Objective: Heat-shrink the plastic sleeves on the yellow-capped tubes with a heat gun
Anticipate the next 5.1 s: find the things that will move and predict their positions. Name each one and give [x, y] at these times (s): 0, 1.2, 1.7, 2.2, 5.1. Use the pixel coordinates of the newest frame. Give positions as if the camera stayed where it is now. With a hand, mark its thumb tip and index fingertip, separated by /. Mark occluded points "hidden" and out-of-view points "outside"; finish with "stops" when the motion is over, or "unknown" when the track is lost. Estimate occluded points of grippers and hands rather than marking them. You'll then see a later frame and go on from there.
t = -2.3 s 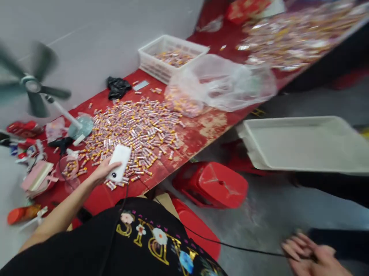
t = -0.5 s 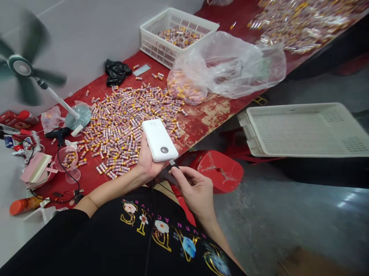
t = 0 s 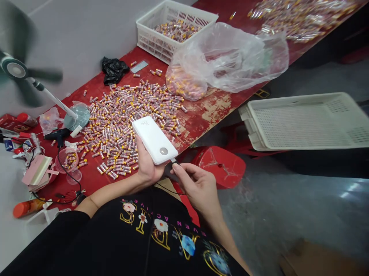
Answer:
white power bank: [155, 140] [157, 134] [165, 143] [163, 140] hidden
black USB cable: [175, 165] [190, 163] [193, 164] [189, 168] hidden
left hand: [136, 137]/[162, 127] [142, 129]/[166, 119] [152, 136]/[180, 129] [149, 133]/[180, 128] unknown
right hand: [173, 165]/[171, 173] [194, 161]/[185, 177] [201, 159]/[192, 179] [202, 162]/[191, 180] [118, 151]/[116, 147]

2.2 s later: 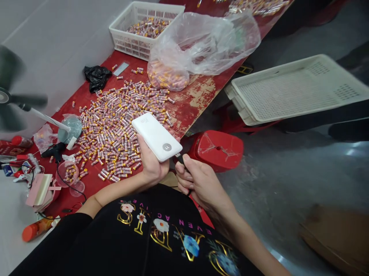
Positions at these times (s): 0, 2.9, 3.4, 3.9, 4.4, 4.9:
white power bank: [157, 136] hidden hidden [186, 120] stops
black heat gun: [55, 151] [55, 151] [55, 151] [49, 151] [41, 151] [104, 130]
black USB cable: [180, 159] hidden hidden [190, 136] stops
right hand: [182, 152]/[180, 172] [114, 156]/[112, 153] [113, 172]/[111, 171] [140, 163]/[139, 161] [98, 158]/[100, 157] [100, 144]/[104, 142]

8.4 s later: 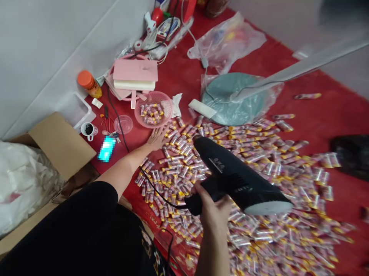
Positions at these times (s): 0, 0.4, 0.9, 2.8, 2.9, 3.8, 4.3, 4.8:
black heat gun: [234, 179] [246, 172] [240, 166] [195, 224] [197, 233] [176, 212] [182, 246] outside
left hand: [170, 138]/[168, 126] [180, 132]/[181, 122] [179, 134]/[183, 127] [153, 135]/[160, 131] [155, 134]/[160, 132] [124, 150]/[127, 148] [147, 170]/[147, 153] [149, 164]/[153, 153]
right hand: [195, 182]/[204, 180] [204, 174]/[213, 173] [204, 170]/[212, 170] [166, 223]/[176, 224] [167, 228]/[178, 228] [152, 220]/[162, 219] [161, 245]/[168, 244] outside

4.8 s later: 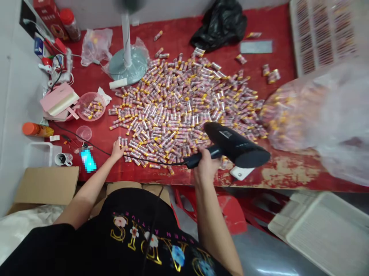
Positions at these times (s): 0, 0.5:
black heat gun: [231, 146] [210, 81]
left hand: [124, 147]/[121, 139] [115, 145]/[111, 136]
right hand: [199, 146]/[210, 150] [187, 98]/[196, 95]

